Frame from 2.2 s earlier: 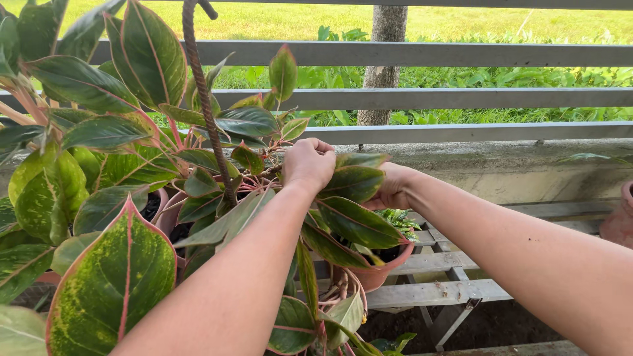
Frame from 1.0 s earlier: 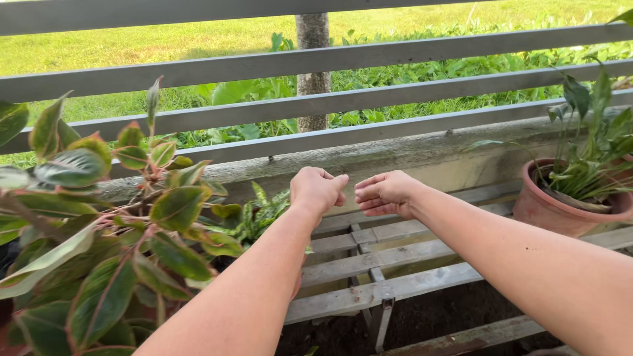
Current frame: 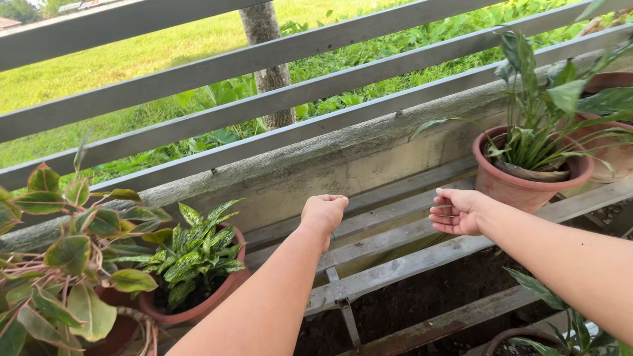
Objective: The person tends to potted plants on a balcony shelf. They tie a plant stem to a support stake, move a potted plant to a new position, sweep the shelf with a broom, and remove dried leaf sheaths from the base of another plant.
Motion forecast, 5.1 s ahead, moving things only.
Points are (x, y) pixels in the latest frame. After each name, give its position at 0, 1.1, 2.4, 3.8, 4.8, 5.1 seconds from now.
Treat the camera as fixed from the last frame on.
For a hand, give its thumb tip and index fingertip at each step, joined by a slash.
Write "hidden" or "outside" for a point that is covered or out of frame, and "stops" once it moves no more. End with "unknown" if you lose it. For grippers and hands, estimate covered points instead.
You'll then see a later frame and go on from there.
peace lily with narrow variegated leaves in terracotta-colored pot: (532, 150) (532, 150) (497, 157) (273, 242) (261, 234) (293, 218)
left hand: (346, 199)/(347, 200) (410, 179)/(407, 183) (382, 187)/(382, 189) (277, 232)/(270, 227) (316, 244)/(321, 242) (372, 261)/(381, 267)
right hand: (438, 192)/(439, 202) (530, 176)/(523, 178) (507, 203)/(506, 197) (359, 254)/(366, 241) (349, 253)/(345, 245) (369, 206)/(365, 203)

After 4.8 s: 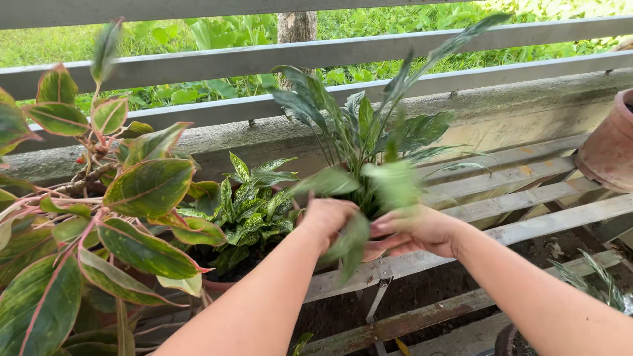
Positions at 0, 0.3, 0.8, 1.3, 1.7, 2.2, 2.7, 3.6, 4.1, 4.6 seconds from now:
peace lily with narrow variegated leaves in terracotta-colored pot: (361, 183) (365, 177) (372, 167) (357, 188) (361, 184) (346, 181) stops
left hand: (354, 212)/(357, 211) (427, 228)/(433, 235) (387, 190)/(385, 181) (349, 215)/(344, 203) (346, 206)/(348, 202) (408, 249)/(414, 245) (403, 210)/(411, 208) (387, 293)/(387, 300) (375, 321)/(373, 329) (371, 330)/(367, 337)
right hand: (388, 223)/(378, 217) (403, 182)/(397, 180) (355, 225)/(344, 215) (397, 199)/(398, 192) (381, 210)/(384, 200) (434, 197)/(436, 196) (457, 221)/(456, 220) (408, 297)/(405, 303) outside/(377, 344) outside

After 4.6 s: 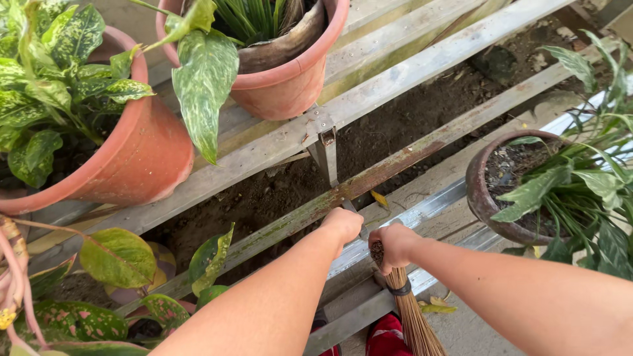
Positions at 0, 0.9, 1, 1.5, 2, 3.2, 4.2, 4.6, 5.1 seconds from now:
brown stick broom: (405, 305) outside outside hidden hidden outside outside outside outside
left hand: (359, 220)/(356, 227) (471, 291)/(463, 251) (523, 311)/(495, 256) outside unknown
right hand: (387, 275)/(373, 246) (529, 289)/(493, 261) (587, 291)/(536, 251) unknown

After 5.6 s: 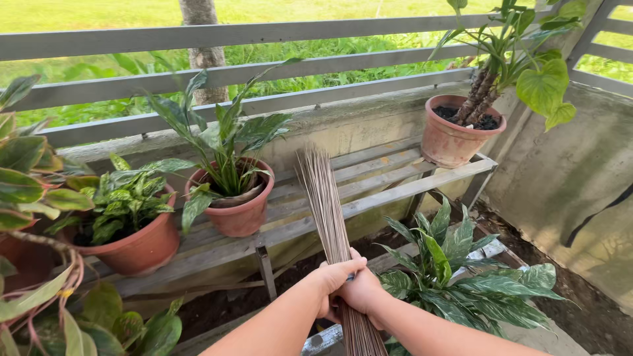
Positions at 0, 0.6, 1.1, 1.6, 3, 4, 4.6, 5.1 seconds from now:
brown stick broom: (334, 247) (343, 283) (395, 275) (427, 302) (447, 302) (454, 238) (460, 227) (425, 228)
left hand: (361, 259)/(348, 271) (393, 289)/(330, 281) (416, 260)/(404, 279) (479, 288)/(442, 308) (475, 305)/(438, 294) (470, 243)/(446, 234) (457, 225)/(454, 235) (443, 221)/(422, 226)
right hand: (328, 288)/(348, 249) (347, 305)/(347, 263) (374, 274)/(373, 253) (425, 307)/(409, 273) (449, 310)/(445, 272) (450, 246)/(456, 216) (448, 229)/(464, 225) (423, 235)/(417, 215)

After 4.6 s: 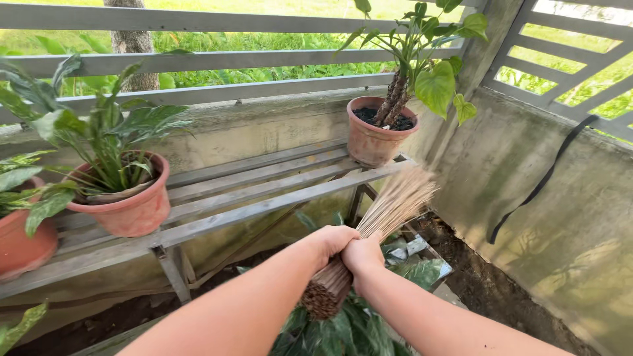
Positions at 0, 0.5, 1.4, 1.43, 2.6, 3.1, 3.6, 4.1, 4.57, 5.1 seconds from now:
brown stick broom: (368, 237) (344, 229) (450, 205) (449, 205) (473, 255) (469, 276) (482, 233) (486, 179) (527, 216) (460, 294)
left hand: (361, 236)/(363, 246) (344, 232)/(330, 236) (430, 218)/(426, 225) (431, 216)/(428, 223) (437, 180)/(429, 190) (423, 209)/(418, 219) (411, 214)/(407, 222) (393, 183)/(395, 189) (378, 189)/(379, 196) (377, 200)/(379, 204)
right hand: (352, 240)/(375, 235) (335, 246)/(336, 224) (420, 216)/(439, 214) (422, 213)/(439, 211) (466, 222)/(451, 219) (469, 281)/(464, 282) (463, 235)/(472, 243) (503, 190)/(479, 195) (521, 225)/(526, 228) (476, 294)/(463, 291)

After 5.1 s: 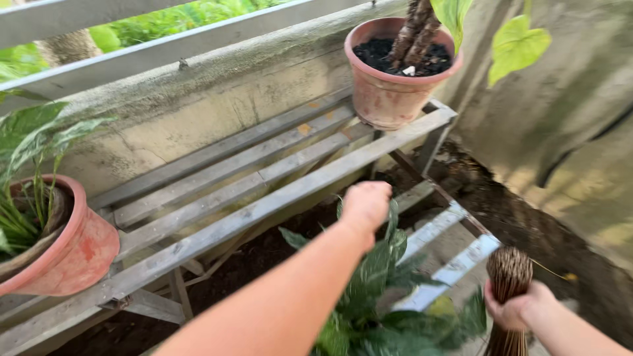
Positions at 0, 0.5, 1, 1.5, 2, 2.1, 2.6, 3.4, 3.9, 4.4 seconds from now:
brown stick broom: (508, 307) (409, 283) (377, 274) (397, 268) (397, 268) (397, 268) (397, 268) (397, 268) hidden hidden
thick-stemmed plant with heart-shaped leaves in faded pot: (405, 54) (405, 54) (405, 54) (405, 54) (405, 54) (405, 54) (404, 60) (395, 58) (323, 76) (232, 130)
left hand: (388, 188)/(390, 190) (364, 202)/(363, 204) (345, 205)/(345, 206) (346, 197)/(346, 200) (344, 173)/(348, 176) (343, 147)/(344, 150) (363, 86)/(365, 93) (347, 90)/(348, 91) (277, 113)/(280, 114) (192, 169)/(194, 169)
right hand: (517, 280)/(500, 276) (410, 272)/(401, 276) (359, 276)/(356, 271) (384, 264)/(380, 260) (400, 166)/(398, 168) (412, 119)/(410, 126) (431, 90)/(426, 94) (417, 91)/(411, 100) (354, 89)/(349, 98) (271, 140)/(262, 144)

